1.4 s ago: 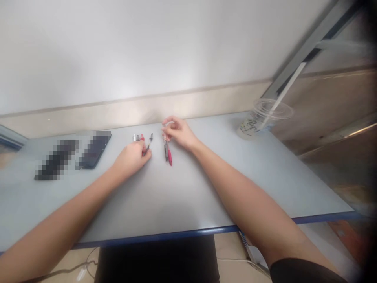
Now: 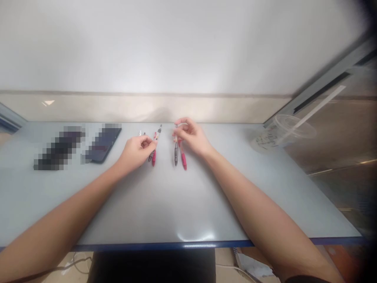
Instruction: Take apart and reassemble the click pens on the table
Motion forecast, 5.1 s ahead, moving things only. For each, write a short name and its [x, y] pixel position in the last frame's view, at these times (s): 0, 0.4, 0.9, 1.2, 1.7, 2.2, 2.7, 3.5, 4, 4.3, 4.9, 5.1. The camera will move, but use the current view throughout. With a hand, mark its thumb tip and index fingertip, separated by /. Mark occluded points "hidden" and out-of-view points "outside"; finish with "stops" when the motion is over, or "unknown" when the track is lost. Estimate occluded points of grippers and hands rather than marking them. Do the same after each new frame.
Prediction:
black click pen barrel with refill: [157, 136] [141, 138] [150, 140] [151, 140] [152, 139] [140, 130] [150, 142] [142, 157] [142, 159] [139, 170] [144, 161] [145, 171]
black click pen grip section: [150, 157] [139, 159] [147, 160] [150, 160] [149, 160] [156, 151] [171, 143] [169, 154] [168, 157] [171, 168] [166, 157] [169, 169]
left hand: [157, 143]/[152, 151] [140, 141]/[132, 148] [150, 144]/[143, 152] [151, 145]/[145, 153] [153, 145]/[147, 154] [154, 138]/[151, 145] [152, 142]/[150, 140] [152, 161]/[140, 176] [155, 162]/[148, 174] [160, 171]/[142, 187] [154, 165]/[149, 172] [162, 175]/[149, 185]
right hand: [174, 130]/[176, 127] [176, 129]/[178, 127] [173, 129]/[176, 126] [173, 129]/[177, 129] [173, 136]/[171, 133] [158, 145]/[163, 147] [167, 137]/[185, 158] [161, 152]/[184, 170] [163, 145]/[183, 165] [161, 160]/[189, 168] [161, 143]/[183, 170] [162, 158]/[190, 171]

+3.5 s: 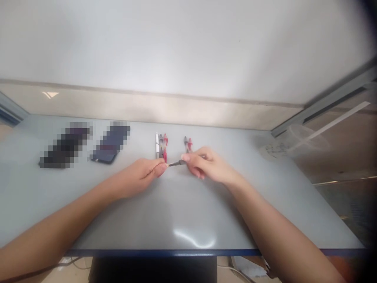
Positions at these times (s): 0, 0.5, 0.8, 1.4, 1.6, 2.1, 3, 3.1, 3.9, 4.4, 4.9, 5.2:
black click pen barrel with refill: [168, 165] [167, 167] [174, 181] [166, 167] [172, 179] [169, 169] [167, 161] [168, 160] [167, 156] [165, 157] stops
black click pen grip section: [187, 160] [184, 162] [189, 175] [183, 163] [187, 176] [189, 167] [193, 150] [193, 148] [197, 136] [186, 147] [200, 133] [201, 134]
left hand: [168, 165]/[153, 180] [170, 166]/[160, 178] [178, 177]/[157, 193] [168, 169]/[160, 175] [178, 181]/[163, 190] [170, 172]/[166, 177] [164, 160]/[161, 177] [165, 160]/[163, 175] [166, 159]/[165, 171] [163, 156]/[162, 172] [161, 153]/[158, 170] [161, 153]/[158, 170]
right hand: [179, 158]/[201, 177] [178, 150]/[200, 172] [179, 166]/[207, 175] [177, 147]/[200, 177] [180, 164]/[209, 180] [179, 171]/[184, 175] [180, 160]/[181, 155] [182, 155]/[182, 150] [193, 136]/[195, 132] [183, 151]/[181, 147] [196, 135]/[198, 123] [198, 134]/[202, 122]

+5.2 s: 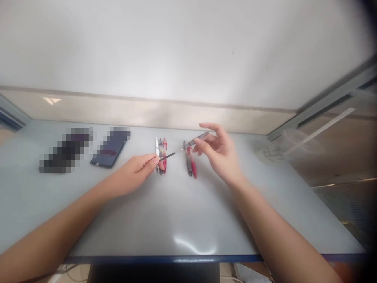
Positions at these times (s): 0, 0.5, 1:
black click pen grip section: [199, 138] [196, 140] [183, 154]
right hand: [196, 138]/[199, 127] [193, 140]/[195, 130] [178, 157]/[179, 156]

